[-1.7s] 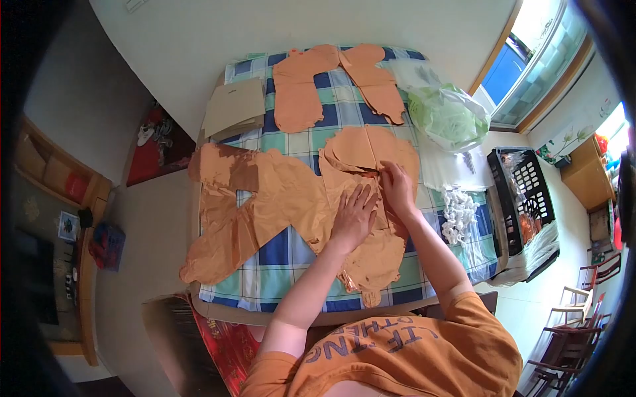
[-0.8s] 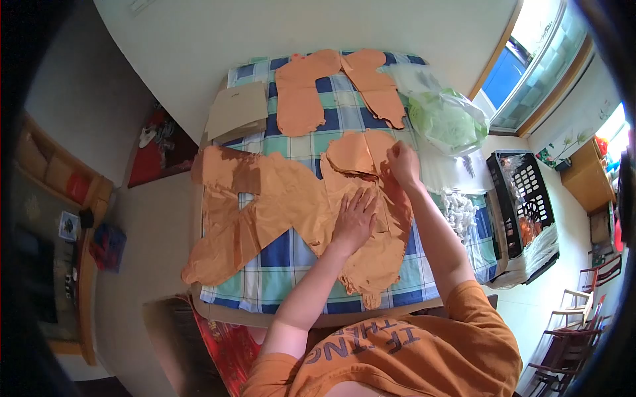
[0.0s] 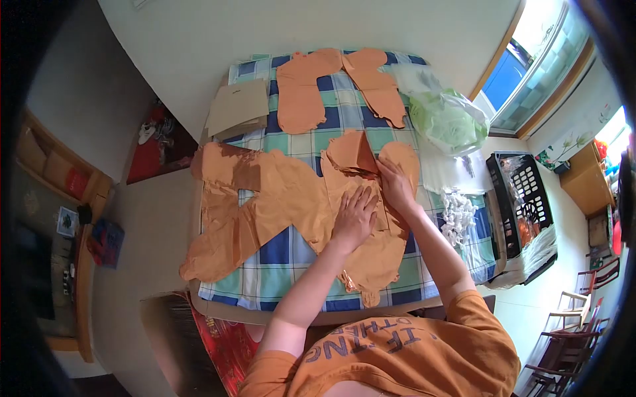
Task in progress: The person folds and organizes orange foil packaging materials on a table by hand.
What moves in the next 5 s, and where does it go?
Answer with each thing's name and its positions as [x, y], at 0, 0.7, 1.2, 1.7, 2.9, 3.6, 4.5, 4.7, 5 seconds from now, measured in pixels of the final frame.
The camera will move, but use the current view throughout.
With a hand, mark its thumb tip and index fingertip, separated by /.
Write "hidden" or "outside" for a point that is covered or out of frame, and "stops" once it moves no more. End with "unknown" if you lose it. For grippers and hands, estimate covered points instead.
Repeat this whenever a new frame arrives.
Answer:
orange foil balloon: [370, 213] [373, 219] [365, 211] [366, 212] [373, 218] [368, 224] stops
left hand: [375, 212]/[374, 197] [377, 196]/[377, 183] [355, 178]/[361, 164] [361, 173]/[364, 163] [370, 189]/[364, 169] [370, 188]/[363, 170] [342, 179]/[340, 168] [345, 178]/[346, 169] [368, 206]/[367, 191]
right hand: [383, 176]/[377, 161] [376, 188]/[371, 171] [379, 183]/[377, 161] [378, 188]/[372, 170] [397, 187]/[403, 170] [386, 199]/[381, 190] [379, 196]/[372, 180] stops

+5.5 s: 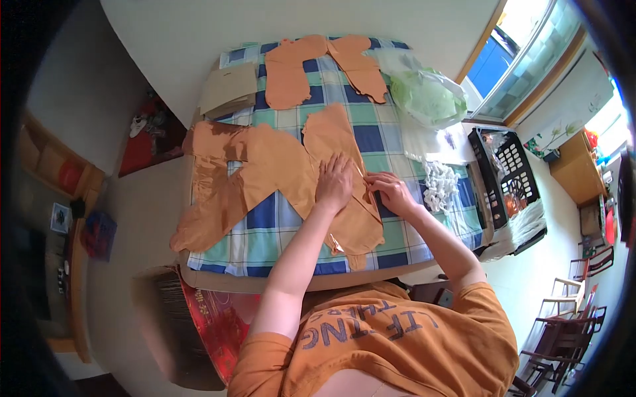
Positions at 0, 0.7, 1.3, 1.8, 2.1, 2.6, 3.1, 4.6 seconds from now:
orange foil balloon: [348, 195] [348, 201] [345, 191] [335, 189] [338, 191] [339, 182] [342, 184] [334, 189]
left hand: [352, 174]/[349, 160] [355, 175]/[350, 158] [355, 175]/[347, 157] [280, 168]/[276, 161] [330, 160]/[321, 144] [314, 132]/[299, 125] [339, 139]/[334, 134] [269, 169]/[276, 166]
right hand: [381, 190]/[374, 189] [399, 232]/[392, 232] [356, 161]/[352, 146] [355, 162]/[353, 147] [353, 162]/[351, 148] [352, 163]/[349, 149] [352, 163]/[350, 149] [346, 157]/[342, 144]

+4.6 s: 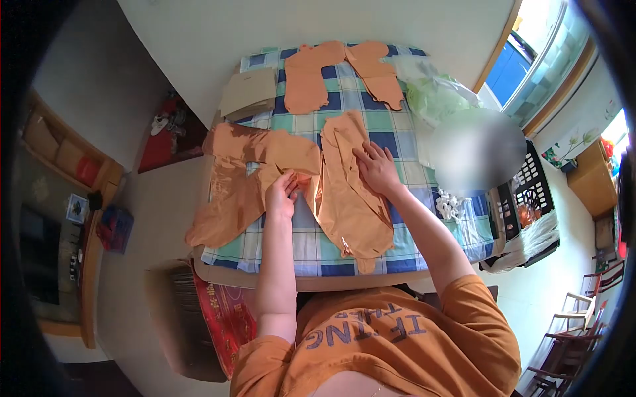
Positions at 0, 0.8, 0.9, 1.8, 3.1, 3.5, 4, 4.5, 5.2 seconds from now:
left hand: [285, 171]/[293, 169] [341, 165]/[340, 150] [353, 171]/[350, 154] [349, 169]/[343, 151] [340, 192]/[337, 177] [335, 171]/[328, 156] [340, 195]/[336, 177] [345, 234]/[344, 209] [352, 202]/[345, 179]

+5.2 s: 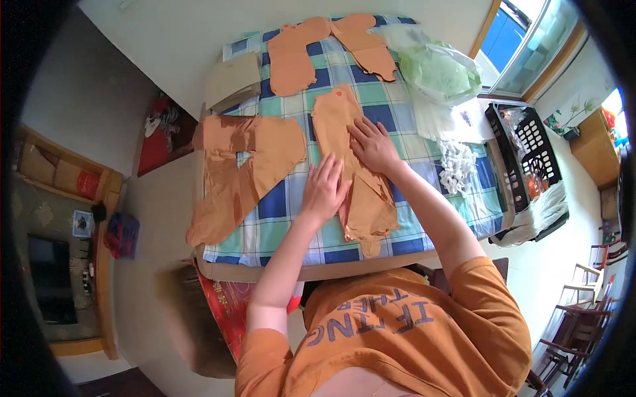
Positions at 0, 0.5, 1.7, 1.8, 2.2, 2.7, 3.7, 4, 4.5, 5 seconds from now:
orange foil balloon: [355, 172] [354, 162] [352, 158] [353, 162] stops
cardboard sheet: [233, 78] [233, 78] [233, 78] [233, 78] [233, 78] [233, 78] [236, 66] [331, 150] [355, 180] [355, 181]
left hand: [349, 183]/[340, 159] [358, 166]/[346, 141] [357, 164]/[346, 140] [356, 165]/[346, 140] [357, 164]/[346, 140] [288, 104]/[281, 82] [231, 76]/[231, 69] [337, 181]/[345, 169] [361, 208]/[357, 188] [367, 204]/[362, 181]
right hand: [354, 144]/[352, 126] [353, 129]/[352, 112] [344, 87]/[341, 84] [360, 104]/[350, 110] [397, 229]/[394, 239] [391, 144]/[389, 151] [396, 140]/[391, 145] [381, 138]/[379, 124] [394, 172]/[392, 151] unknown

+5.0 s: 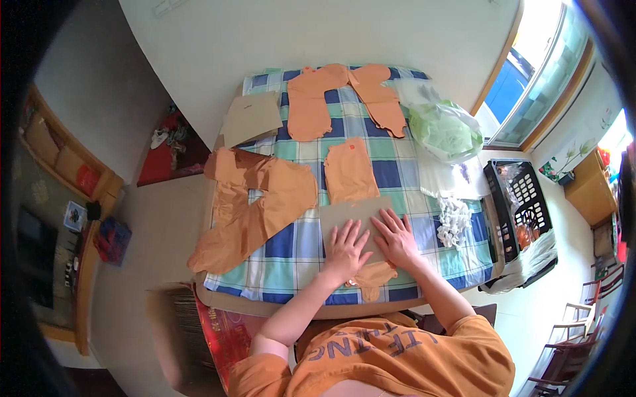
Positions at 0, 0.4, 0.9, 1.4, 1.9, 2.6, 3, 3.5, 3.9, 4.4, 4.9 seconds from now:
orange foil balloon: [354, 189] [354, 189] [352, 186] [355, 182] [368, 241] [365, 244] [370, 246] [369, 244] [374, 244] [371, 247] [368, 205]
cardboard sheet: [360, 231] [359, 231] [362, 233] [363, 233] [366, 235] [363, 236] [393, 229] [393, 229] [393, 229] [391, 228] [389, 190]
left hand: [370, 253]/[367, 231] [370, 254]/[367, 232] [369, 255]/[367, 232] [370, 253]/[368, 230] [368, 252]/[370, 228] [335, 225]/[334, 216] [365, 230]/[354, 208] [364, 231]/[353, 210] [364, 231]/[354, 210] [364, 235]/[355, 213] [360, 206]/[351, 186]

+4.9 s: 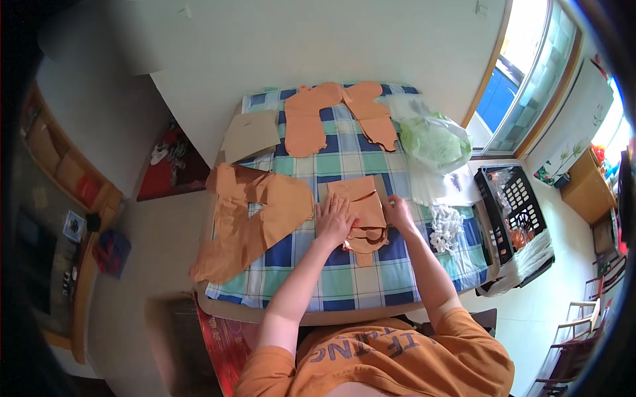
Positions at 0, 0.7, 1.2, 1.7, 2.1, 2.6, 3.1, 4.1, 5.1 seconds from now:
orange foil balloon: [362, 214] [359, 209] [359, 204] [357, 202] [357, 202] [357, 202] [358, 203] [354, 212] [355, 211]
cardboard sheet: [382, 200] [397, 258] [378, 252] [375, 252] [376, 254] [376, 255] [371, 263] [367, 285] [367, 285]
left hand: [355, 216]/[346, 198] [350, 218]/[345, 201] [349, 218]/[345, 200] [322, 203]/[327, 198] [370, 236]/[370, 219] [370, 236]/[370, 219] [371, 236]/[369, 218] [338, 221]/[344, 217] [350, 226]/[352, 215]
right hand: [383, 201]/[388, 200] [431, 250]/[431, 248] [387, 254]/[387, 232] [371, 255]/[371, 235] [382, 250]/[383, 231] [395, 263]/[401, 243] [390, 238]/[391, 223] [368, 224]/[363, 216] [369, 228]/[359, 216]

